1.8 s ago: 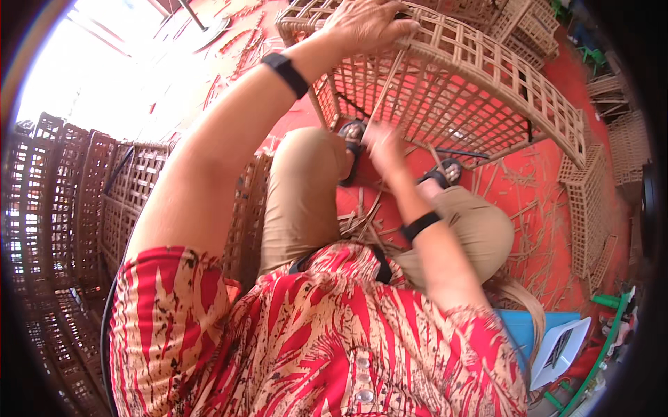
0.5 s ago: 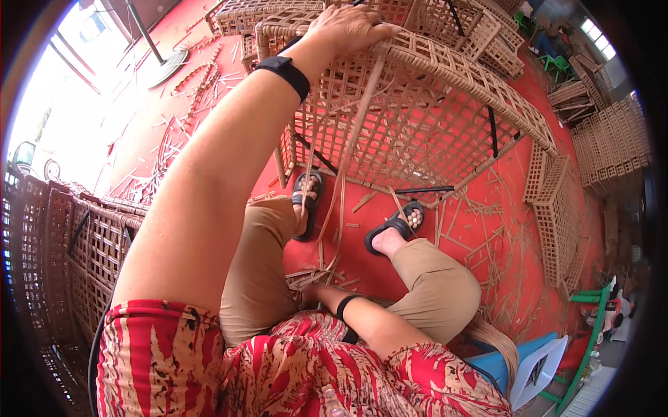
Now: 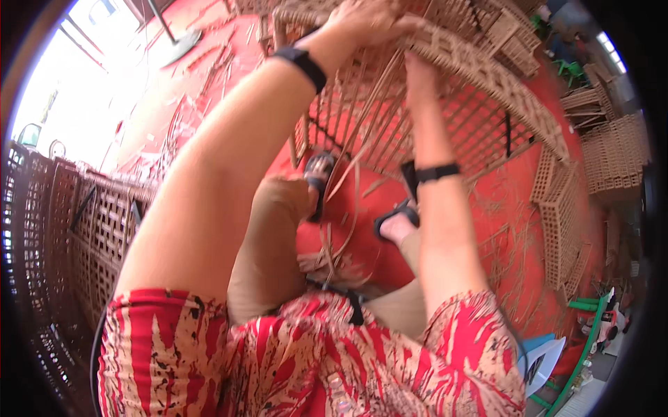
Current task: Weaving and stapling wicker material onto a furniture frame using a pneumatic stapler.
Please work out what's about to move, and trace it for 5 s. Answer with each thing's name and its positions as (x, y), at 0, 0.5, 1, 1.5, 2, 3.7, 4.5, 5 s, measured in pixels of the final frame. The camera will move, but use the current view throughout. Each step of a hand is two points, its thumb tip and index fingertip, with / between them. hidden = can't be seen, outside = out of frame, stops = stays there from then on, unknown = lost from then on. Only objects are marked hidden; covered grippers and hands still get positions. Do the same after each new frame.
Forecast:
woven wicker furniture frame: (423, 99) (412, 110) (424, 101) (424, 97) (423, 108) (430, 154) (426, 138) (414, 150)
long tan wicker strand: (360, 141) (351, 135) (355, 139) (376, 136) (380, 82) (372, 154) stops
long tan wicker strand: hidden hidden hidden hidden hidden (414, 226) (513, 207) (559, 278)
left hand: (412, 27)/(402, 12) (422, 21)/(397, 16) (418, 30)/(399, 22) (424, 41)/(405, 23) (415, 33)/(399, 25) (397, 58)/(382, 31) (388, 102)/(378, 63) (400, 142)/(388, 95)
right hand: (406, 52)/(404, 47) (310, 192)/(311, 191) (349, 134)/(360, 119) (402, 79)/(409, 78) (360, 111)/(351, 122) (420, 231)/(415, 233) (499, 195)/(495, 198) (607, 298)/(613, 276)

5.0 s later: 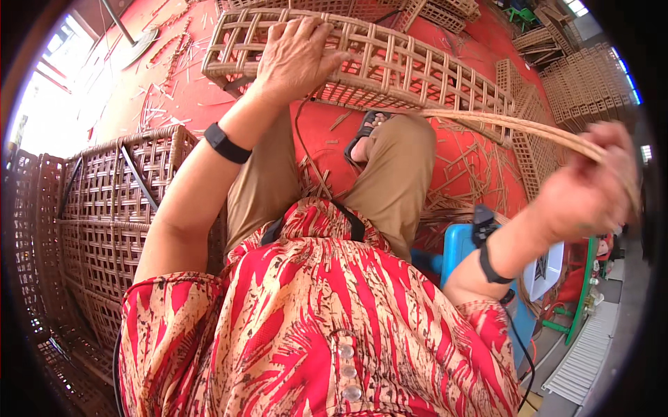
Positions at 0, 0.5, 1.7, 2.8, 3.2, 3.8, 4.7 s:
woven wicker furniture frame: (360, 65) (360, 90) (360, 90) (360, 90) (360, 90) (360, 90) (392, 120)
long tan wicker strand: (532, 127) hidden (460, 133) (481, 154) (468, 173) (468, 180) (425, 112)
left hand: (345, 57)/(327, 23) (468, 78)/(467, 42) (411, 150)/(409, 159) (410, 195)/(424, 149) (345, 192)/(351, 177) (377, 193)/(377, 189) (440, 88)/(437, 83)

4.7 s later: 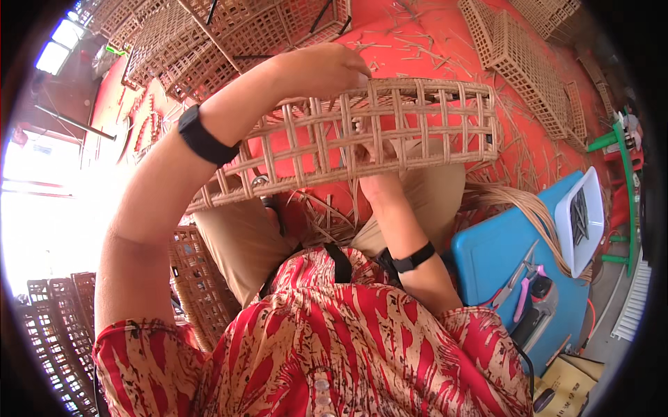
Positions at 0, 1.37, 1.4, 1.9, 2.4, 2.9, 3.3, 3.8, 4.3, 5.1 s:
woven wicker furniture frame: (339, 136) (326, 194) (326, 195) (326, 195) (324, 194) (326, 196) (322, 196) (321, 196) (321, 197) (322, 191)
long tan wicker strand: (373, 109) (351, 164) (351, 165) (345, 158) (344, 155) (344, 164) (342, 162) (341, 165) (339, 166) (348, 151)
left hand: (366, 81)/(368, 74) (350, 142)/(354, 138) (350, 141)/(355, 136) (328, 135)/(342, 126) (332, 134)/(346, 123) (332, 151)/(344, 129) (331, 153)/(337, 143) (340, 144)/(342, 139) (341, 144)/(343, 136) (314, 152)/(327, 134)
right hand: (363, 131)/(358, 123) (361, 173)/(348, 155) (362, 172)/(349, 155) (365, 165)/(353, 146) (365, 165)/(353, 147) (369, 170)/(357, 151) (369, 170)/(357, 151) (371, 171)/(358, 151) (370, 168)/(358, 149) (367, 163)/(352, 144)

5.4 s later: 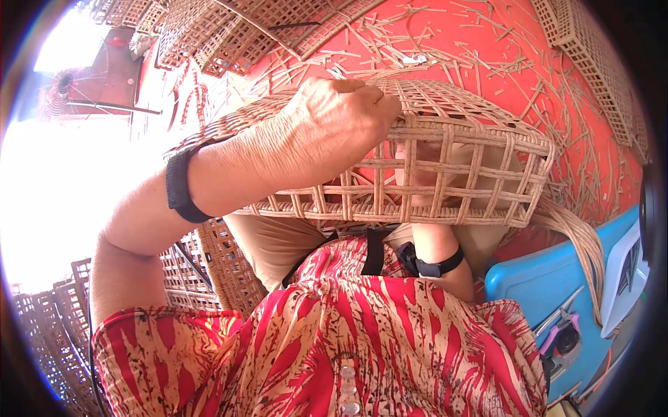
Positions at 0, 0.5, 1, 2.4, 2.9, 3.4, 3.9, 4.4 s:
woven wicker furniture frame: (371, 167) (369, 164) (370, 164) (370, 160) (367, 161) (362, 154) (371, 152) (365, 159)
long tan wicker strand: (397, 130) (394, 127) (395, 127) (394, 119) (386, 109) (406, 84) (444, 159) (397, 112)
left hand: (361, 130)/(374, 111) (359, 125)/(377, 106) (367, 122)/(382, 107) (381, 109)/(396, 93) (385, 112)/(388, 102) (415, 97)/(421, 59) (388, 202)/(443, 158) (381, 109)/(385, 100)
right hand: (414, 141)/(400, 118) (406, 142)/(389, 122) (394, 140)/(389, 124) (399, 138)/(388, 116) (402, 136)/(379, 117) (401, 129)/(406, 106) (395, 125)/(400, 107) (399, 136)/(402, 123)

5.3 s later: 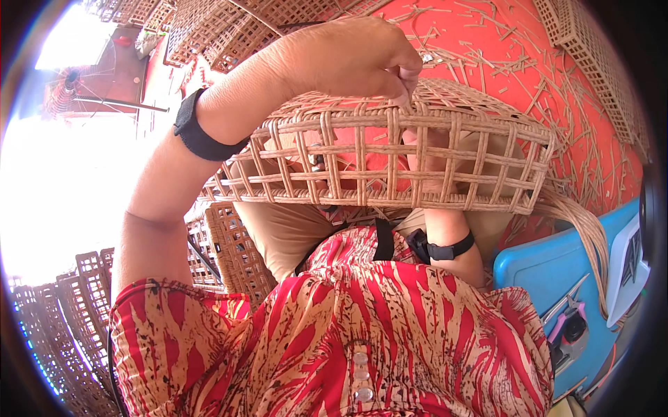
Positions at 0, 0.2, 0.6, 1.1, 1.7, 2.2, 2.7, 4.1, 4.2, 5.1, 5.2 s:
woven wicker furniture frame: (376, 151) (376, 151) (371, 157) (372, 108) (365, 81) (362, 65) (356, 51) (360, 18) (362, 16) stops
long tan wicker strand: (409, 102) (412, 102) (394, 145) (360, 175) (378, 161) (372, 153) (381, 142) (384, 90) (383, 81) (419, 25) (481, 66)
left hand: (402, 95)/(397, 85) (404, 98)/(400, 90) (418, 105)/(411, 98) (411, 55)/(428, 23) (407, 31)/(422, 4) (431, 11)/outside outside outside outside outside outside
right hand: (407, 134)/(408, 134) (405, 136)/(407, 136) (399, 134)/(402, 130) (413, 74)/(412, 70) (427, 58)/(412, 54) (432, 33)/(411, 23) (437, 1)/outside (456, 107)/(457, 109) (457, 121)/(459, 123) (467, 132)/(474, 128) (466, 162)/(470, 160)

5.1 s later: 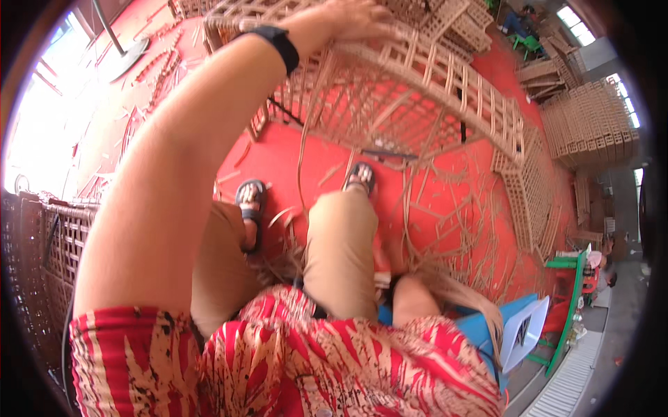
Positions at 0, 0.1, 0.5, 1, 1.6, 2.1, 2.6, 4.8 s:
woven wicker furniture frame: (381, 89) (377, 88) (382, 96) (377, 97) hidden hidden (377, 89) (325, 82)
long tan wicker strand: (391, 109) (419, 163) (386, 147) (387, 171) (379, 113) (370, 129) (411, 142) (321, 171)
right hand: (385, 213)/(390, 211) (371, 237)/(374, 236) (459, 99)/(444, 87) (366, 253)/(366, 250) (405, 154)/(407, 153) (412, 131)/(413, 121) (396, 160)/(384, 165) (326, 132)/(327, 131)

